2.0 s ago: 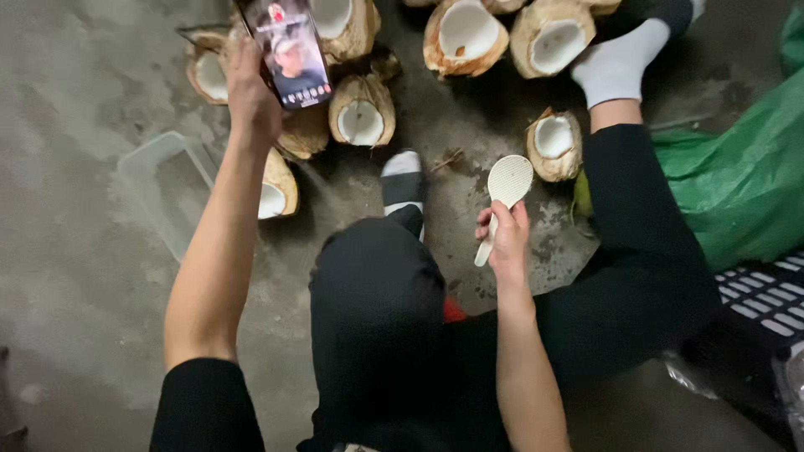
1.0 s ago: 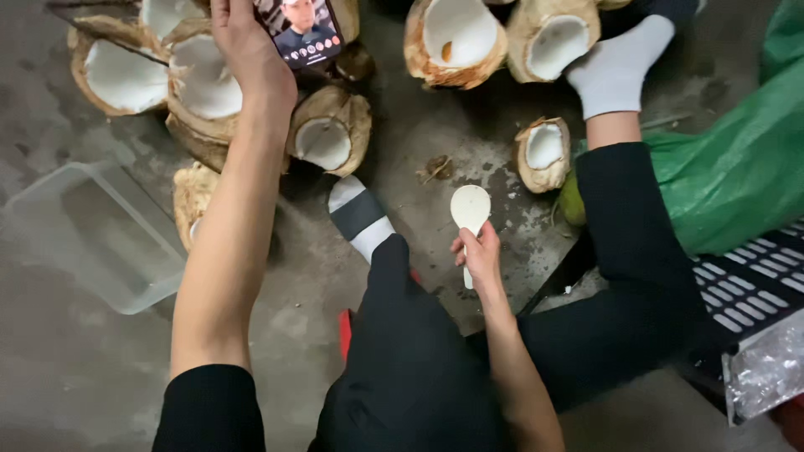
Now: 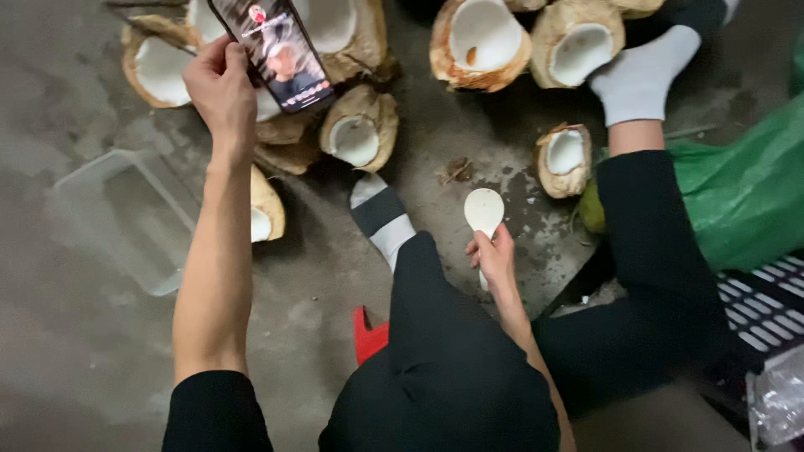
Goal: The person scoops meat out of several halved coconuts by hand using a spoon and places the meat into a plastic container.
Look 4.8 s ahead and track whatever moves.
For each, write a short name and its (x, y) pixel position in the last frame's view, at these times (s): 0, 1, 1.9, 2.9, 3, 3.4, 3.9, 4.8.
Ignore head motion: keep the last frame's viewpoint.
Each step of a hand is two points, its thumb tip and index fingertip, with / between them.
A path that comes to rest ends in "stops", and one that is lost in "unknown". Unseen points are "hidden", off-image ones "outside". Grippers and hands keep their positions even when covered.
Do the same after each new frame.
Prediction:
smartphone: (276, 50) (268, 68) (304, 71) stops
white plastic spoon: (484, 225) (482, 227) (479, 228) (510, 212) (481, 223) (464, 238) (464, 237) (461, 219)
small coconut half: (563, 159) (563, 159) (563, 159) (483, 181) (452, 198) (434, 204) (438, 203) (435, 195)
brown-husked coconut half: (359, 128) (359, 128) (375, 131) (405, 102) stops
left hand: (234, 45)/(248, 58) (239, 82)/(229, 65) (369, 164)/(336, 153) (453, 216)/(432, 174) (458, 220)/(426, 167) (429, 218)/(419, 180) (436, 227)/(427, 179) (437, 220)/(431, 173)
right hand: (476, 234)/(483, 214) (474, 234)/(480, 216) (469, 234)/(475, 225) (485, 194)/(483, 205) (452, 212)/(453, 224) (458, 247)/(461, 249) (458, 237)/(477, 221) (453, 216)/(472, 201)

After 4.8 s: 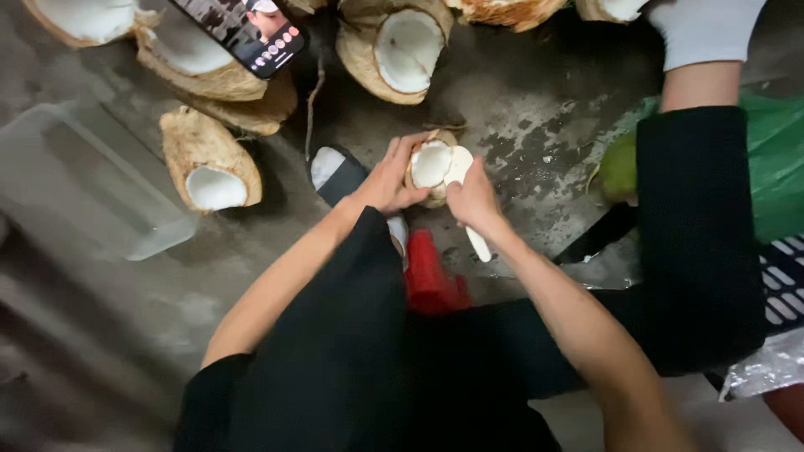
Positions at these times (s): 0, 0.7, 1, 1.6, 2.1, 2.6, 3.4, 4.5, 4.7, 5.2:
white plastic spoon: (464, 186) (441, 211) (463, 204) (454, 206) (460, 204) (464, 198) (474, 200) (471, 169) (459, 187) (452, 197)
small coconut half: (433, 167) (449, 197) (443, 187) (444, 191) (442, 187) (444, 187) (440, 188) (437, 159) (429, 163) (430, 177)
left hand: (435, 192)/(431, 133) (437, 166)/(437, 160) (444, 152)/(438, 153) (446, 152)/(436, 153) (440, 153)/(437, 152) (442, 147)/(435, 147) (449, 151)/(442, 150) (413, 128)/(410, 129) (425, 129)/(412, 137) (440, 135)/(423, 131)
right hand: (454, 185)/(478, 163) (439, 202)/(464, 193) (452, 186)/(472, 172) (446, 199)/(473, 186) (448, 200)/(476, 182) (458, 196)/(480, 179) (464, 199)/(478, 177) (462, 163)/(483, 142) (450, 181)/(471, 158) (442, 181)/(450, 171)

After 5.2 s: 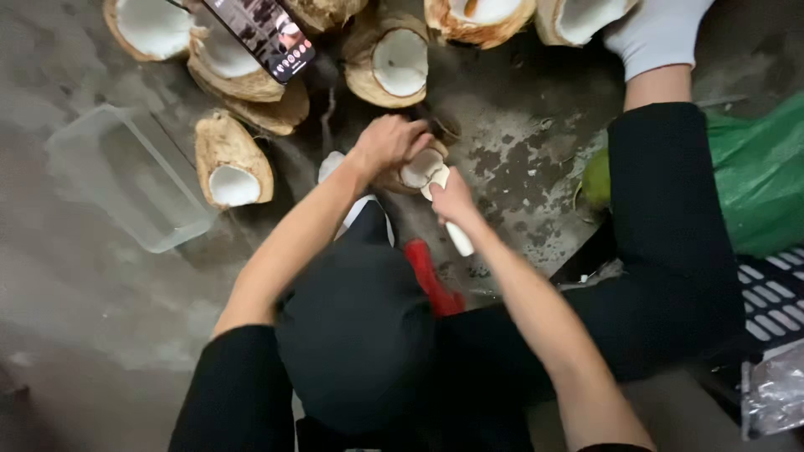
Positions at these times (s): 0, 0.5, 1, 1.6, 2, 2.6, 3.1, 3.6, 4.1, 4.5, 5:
white plastic spoon: (443, 200) (441, 200) (444, 223) (442, 201) (436, 210) (436, 202) (434, 217) (443, 187) (430, 177) (438, 191) (427, 182)
small coconut half: (418, 167) (409, 181) (415, 182) (410, 169) (405, 167) (404, 170) (413, 171) (423, 171) (416, 171) (422, 177) (417, 161)
left hand: (429, 137)/(415, 136) (414, 148)/(402, 156) (431, 167)/(418, 138) (397, 134)/(389, 141) (418, 127)/(407, 134) (409, 129)/(403, 135) (435, 143)/(408, 133) (413, 137)/(401, 146) (430, 132)/(416, 134) (427, 145)/(413, 140) (412, 127)/(416, 128)
right hand: (433, 183)/(442, 177) (430, 196)/(446, 179) (426, 199)/(436, 192) (434, 192)/(454, 176) (405, 191)/(421, 165) (426, 187)/(440, 174) (420, 200)/(436, 191) (436, 199)/(458, 191) (424, 202)/(439, 186) (435, 205)/(454, 193) (424, 192)/(440, 182)

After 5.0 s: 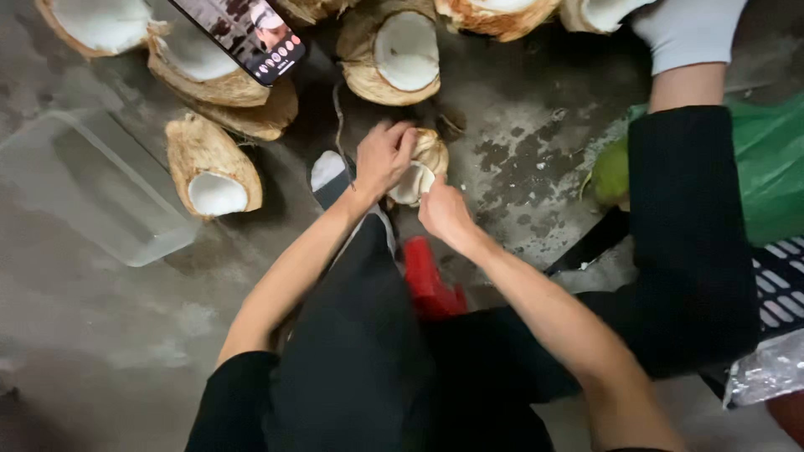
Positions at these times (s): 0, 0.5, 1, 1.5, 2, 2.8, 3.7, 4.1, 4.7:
white plastic spoon: (427, 183) (429, 189) (421, 178) (430, 179) (435, 228) (432, 223) (446, 173) (462, 203) (465, 195)
small coconut half: (418, 167) (425, 169) (419, 166) (421, 174) (438, 189) (449, 188) (433, 188) (444, 188) (439, 192)
left hand: (413, 130)/(416, 129) (432, 137)/(433, 133) (432, 127)/(421, 139) (459, 124)/(465, 107) (421, 159)/(433, 159) (433, 149)/(429, 159) (445, 143)/(431, 150) (437, 170)/(449, 148) (453, 182)/(462, 159)
right hand: (425, 195)/(441, 182) (425, 197)/(441, 185) (421, 193)/(439, 174) (430, 185)/(436, 188) (423, 194)/(424, 200) (433, 204)/(428, 209) (436, 185)/(440, 162) (475, 229)/(468, 204) (466, 205)/(466, 195)

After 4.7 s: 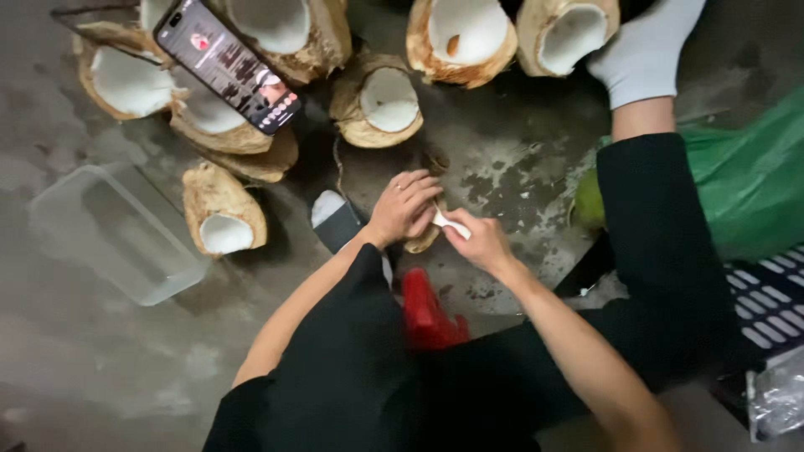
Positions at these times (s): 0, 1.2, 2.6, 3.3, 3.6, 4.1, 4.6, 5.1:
white plastic spoon: (446, 221) (452, 164) (517, 126) (439, 216) (423, 214) (420, 219) (432, 205) (414, 196)
small coconut half: (422, 220) (423, 205) (553, 154) stops
orange-husked coconut half: (460, 39) (460, 39) (454, 147) (398, 223) (403, 224) stops
left hand: (434, 209)/(440, 188) (289, 242)/(282, 231) (367, 213)/(362, 208) (381, 203)/(380, 181) (383, 208)/(383, 184) (380, 208)/(383, 188) (376, 203)/(379, 183) (377, 202)/(381, 187)
right hand: (448, 230)/(447, 221) (439, 207)/(452, 204) (465, 158)/(476, 164) (458, 245)/(461, 242) (434, 241)/(440, 231) (440, 236)/(445, 233) (416, 237)/(424, 232) (405, 226)/(406, 229)

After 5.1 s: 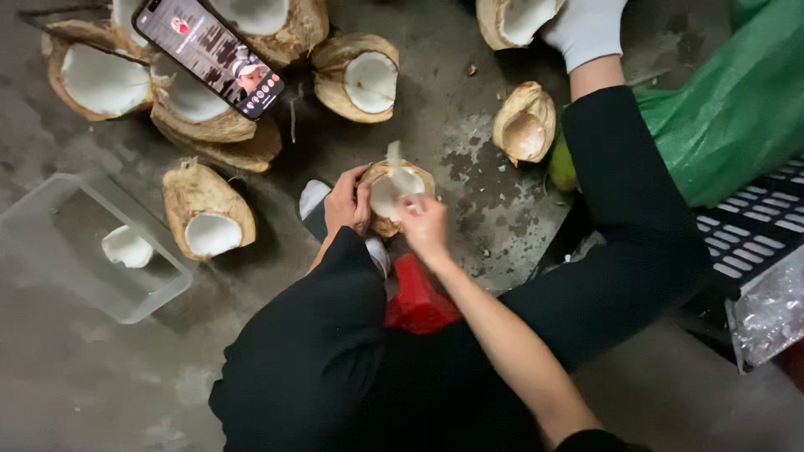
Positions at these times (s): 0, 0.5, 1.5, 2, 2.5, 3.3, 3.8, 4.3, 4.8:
white plastic spoon: (401, 175) (487, 147) (443, 233) (444, 238) (428, 230) (442, 196) (419, 215) (431, 200) (410, 160)
orange-husked coconut half: (396, 196) (393, 197) (405, 197) (419, 199) (421, 188) (413, 178) (414, 185) (403, 161) (390, 167)
left hand: (366, 181)/(368, 168) (368, 183)/(368, 165) (407, 232)/(390, 182) (417, 240)/(425, 190) (416, 233)/(419, 181) (406, 198)/(405, 151) (390, 170)/(393, 148) (390, 139)/(390, 131) (373, 133)/(368, 142)
right hand: (395, 205)/(396, 207) (497, 177)/(489, 182) (442, 245)/(453, 228) (439, 240)/(450, 234) (425, 230)/(436, 227) (414, 188)/(423, 171) (424, 196)/(431, 185) (416, 187)/(432, 163) (417, 171)/(423, 147)

